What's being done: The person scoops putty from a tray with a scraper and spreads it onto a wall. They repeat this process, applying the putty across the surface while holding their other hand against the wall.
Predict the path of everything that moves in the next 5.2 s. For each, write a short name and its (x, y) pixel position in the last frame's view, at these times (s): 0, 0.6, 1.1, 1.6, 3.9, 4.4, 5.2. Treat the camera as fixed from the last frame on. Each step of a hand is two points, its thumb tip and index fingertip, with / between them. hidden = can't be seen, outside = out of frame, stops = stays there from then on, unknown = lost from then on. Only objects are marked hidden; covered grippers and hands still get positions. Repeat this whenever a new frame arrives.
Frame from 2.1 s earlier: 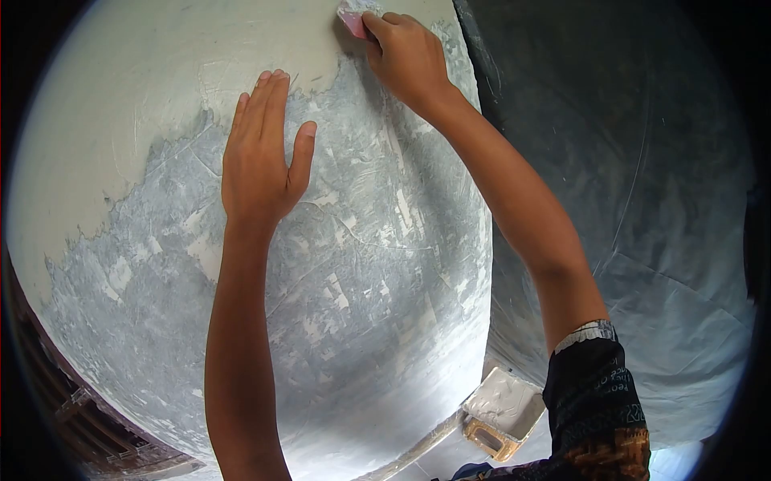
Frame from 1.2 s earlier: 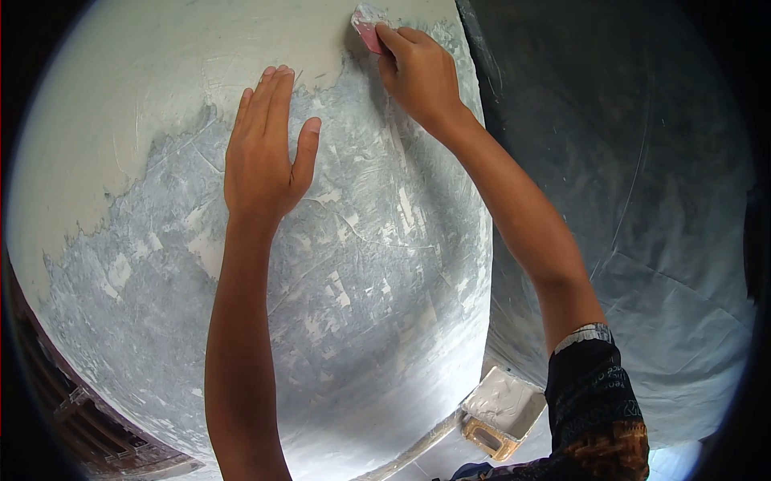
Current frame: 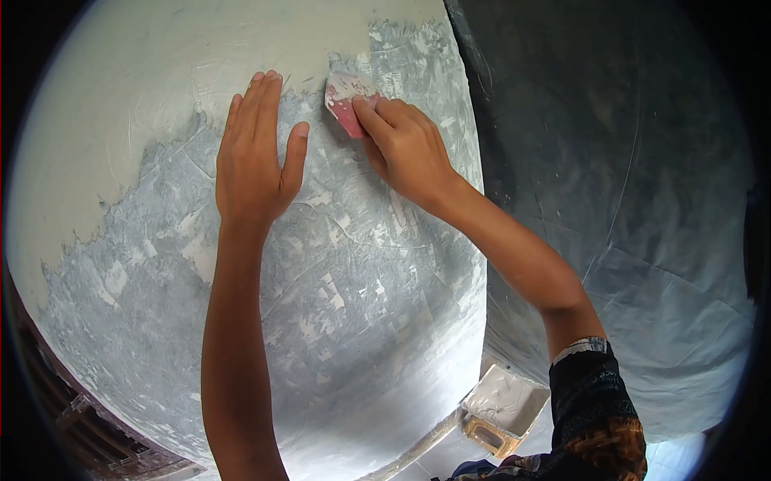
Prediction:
pink plastic putty scraper: (352, 103) (349, 50) (339, 62) (349, 21) (328, 96) (333, 99) (329, 60)
right hand: (373, 124)/(365, 101) (367, 89)/(359, 63) (361, 96)/(348, 63) (369, 49)/(363, 30) (352, 122)/(342, 97) (357, 119)/(348, 98) (344, 81)/(336, 66)

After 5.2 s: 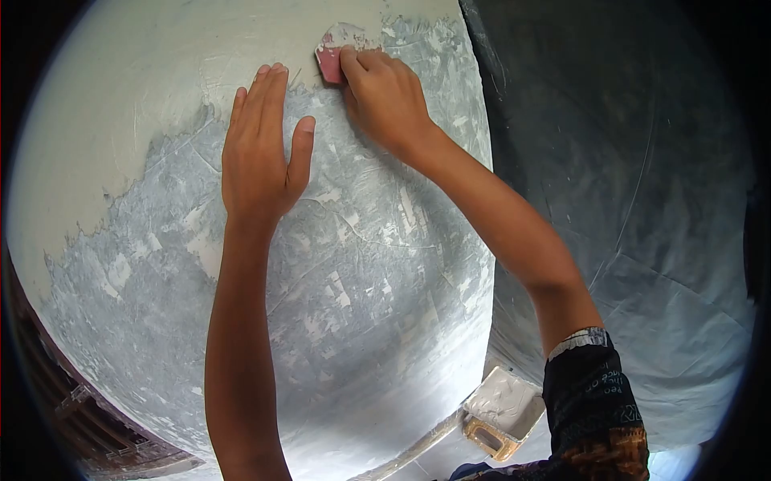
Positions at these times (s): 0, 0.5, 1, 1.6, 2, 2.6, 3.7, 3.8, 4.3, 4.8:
pink plastic putty scraper: (341, 53) (322, 81) (341, 84) (364, 22) (352, 45) (367, 22) (359, 62) (358, 104) (379, 7) (372, 26)
right hand: (356, 76)/(348, 60) (345, 98)/(336, 82) (364, 101)/(361, 91) (375, 57)/(368, 39) (370, 85)/(364, 68) (380, 59)/(379, 48) (376, 94)/(364, 69) (376, 130)/(362, 104) (390, 29)/(393, 16) (390, 60)/(377, 30)

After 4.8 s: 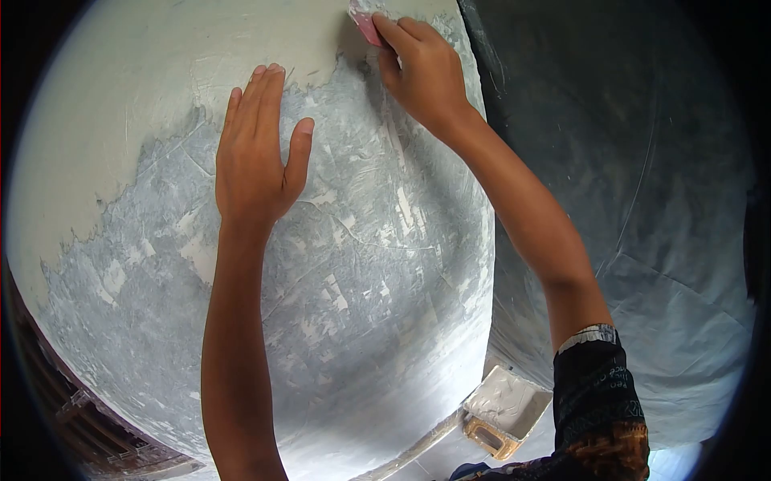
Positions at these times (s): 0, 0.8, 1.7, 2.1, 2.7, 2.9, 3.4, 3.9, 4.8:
pink plastic putty scraper: (367, 22) (382, 80) (367, 37) (350, 14) (336, 57) (339, 61) (351, 36) (358, 27) (356, 21)
right hand: (386, 57)/(373, 26) (395, 109)/(384, 85) (388, 71)/(382, 51) (369, 53)/(364, 33) (358, 83)/(346, 59) (360, 96)/(347, 63) (371, 74)/(362, 49) (375, 69)/(365, 40) (373, 56)/(368, 38)

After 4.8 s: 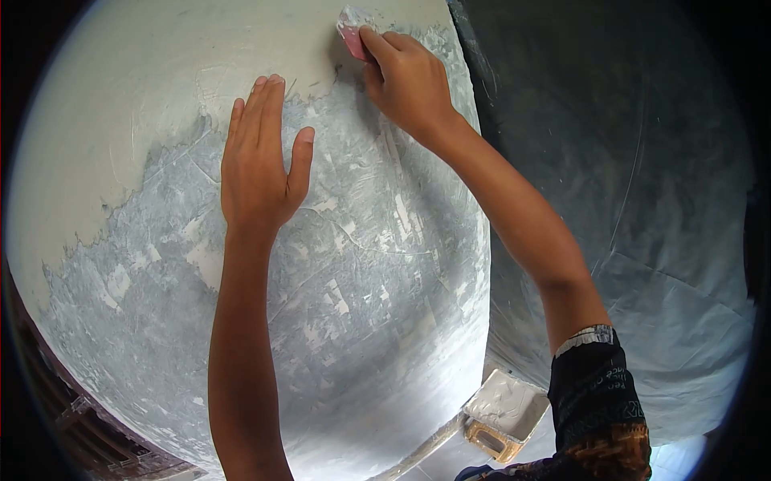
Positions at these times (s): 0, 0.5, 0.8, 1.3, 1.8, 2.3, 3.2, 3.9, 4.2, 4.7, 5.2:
pink plastic putty scraper: (355, 34) (365, 40) (357, 86) (347, 63) (356, 47) (360, 45) (406, 223) (519, 311) (521, 363) (491, 422) (496, 428)
right hand: (372, 67)/(368, 50) (378, 74)/(375, 56) (375, 119)/(371, 102) (363, 108)/(357, 85) (374, 88)/(365, 61) (375, 88)/(368, 69) (418, 248)/(406, 228) (527, 315)/(519, 314) (521, 371)/(518, 370) (491, 429)/(491, 428) (490, 435)/(488, 435)

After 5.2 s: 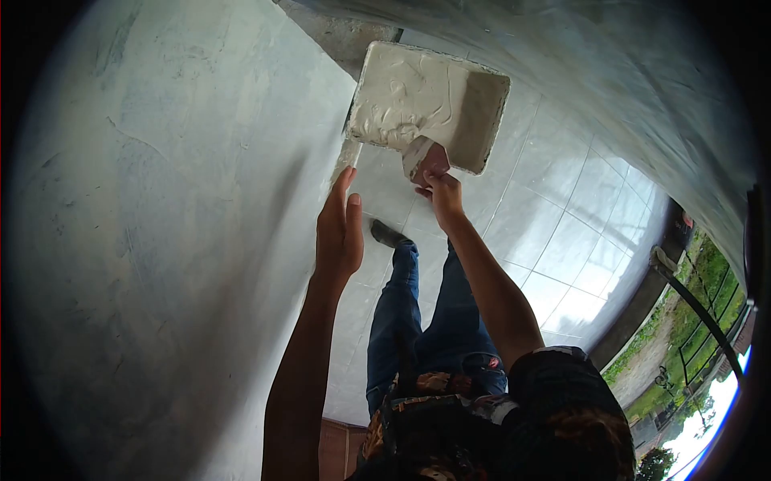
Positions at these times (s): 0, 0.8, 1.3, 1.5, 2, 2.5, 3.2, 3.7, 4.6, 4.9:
pink plastic putty scraper: (425, 161) (451, 162) (389, 139) (390, 124) (393, 126) (393, 128) (450, 137) (593, 292) hidden hidden
left hand: (354, 195)/(347, 168) (364, 185)/(355, 163) stops
right hand: (420, 180)/(417, 180) (463, 160)/(457, 156) (407, 142)/(401, 136) (405, 134)/(401, 127) (410, 131)/(402, 121) (410, 129)/(400, 122) (468, 138)/(446, 128) (625, 315)/(610, 250) unknown

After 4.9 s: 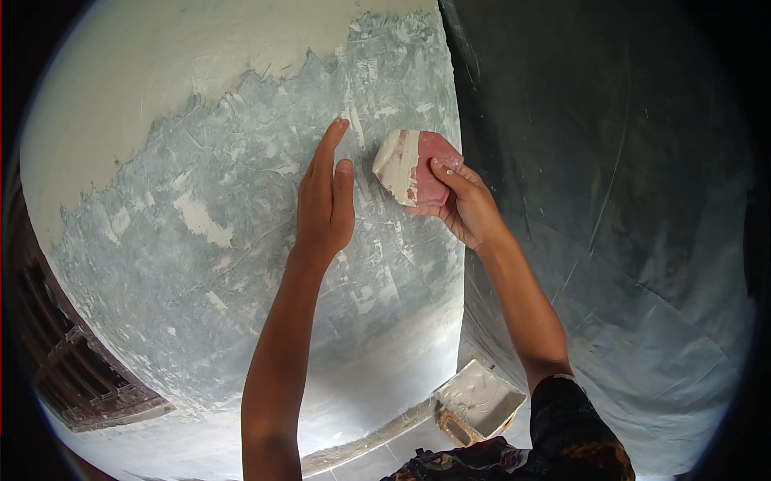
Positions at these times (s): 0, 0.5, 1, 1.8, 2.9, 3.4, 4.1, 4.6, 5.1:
pink plastic putty scraper: (417, 170) (395, 37) (361, 32) (365, 23) (376, 52) (375, 68) (358, 38) stops
left hand: (343, 159)/(338, 122) (315, 77)/(305, 45) (315, 83)/(301, 47) stops
right hand: (435, 159)/(414, 156) (394, 50)/(395, 39) (378, 53)/(364, 29) (381, 49)/(374, 35) (390, 72)/(384, 60) (386, 88)/(379, 75) (374, 68)/(369, 54) stops

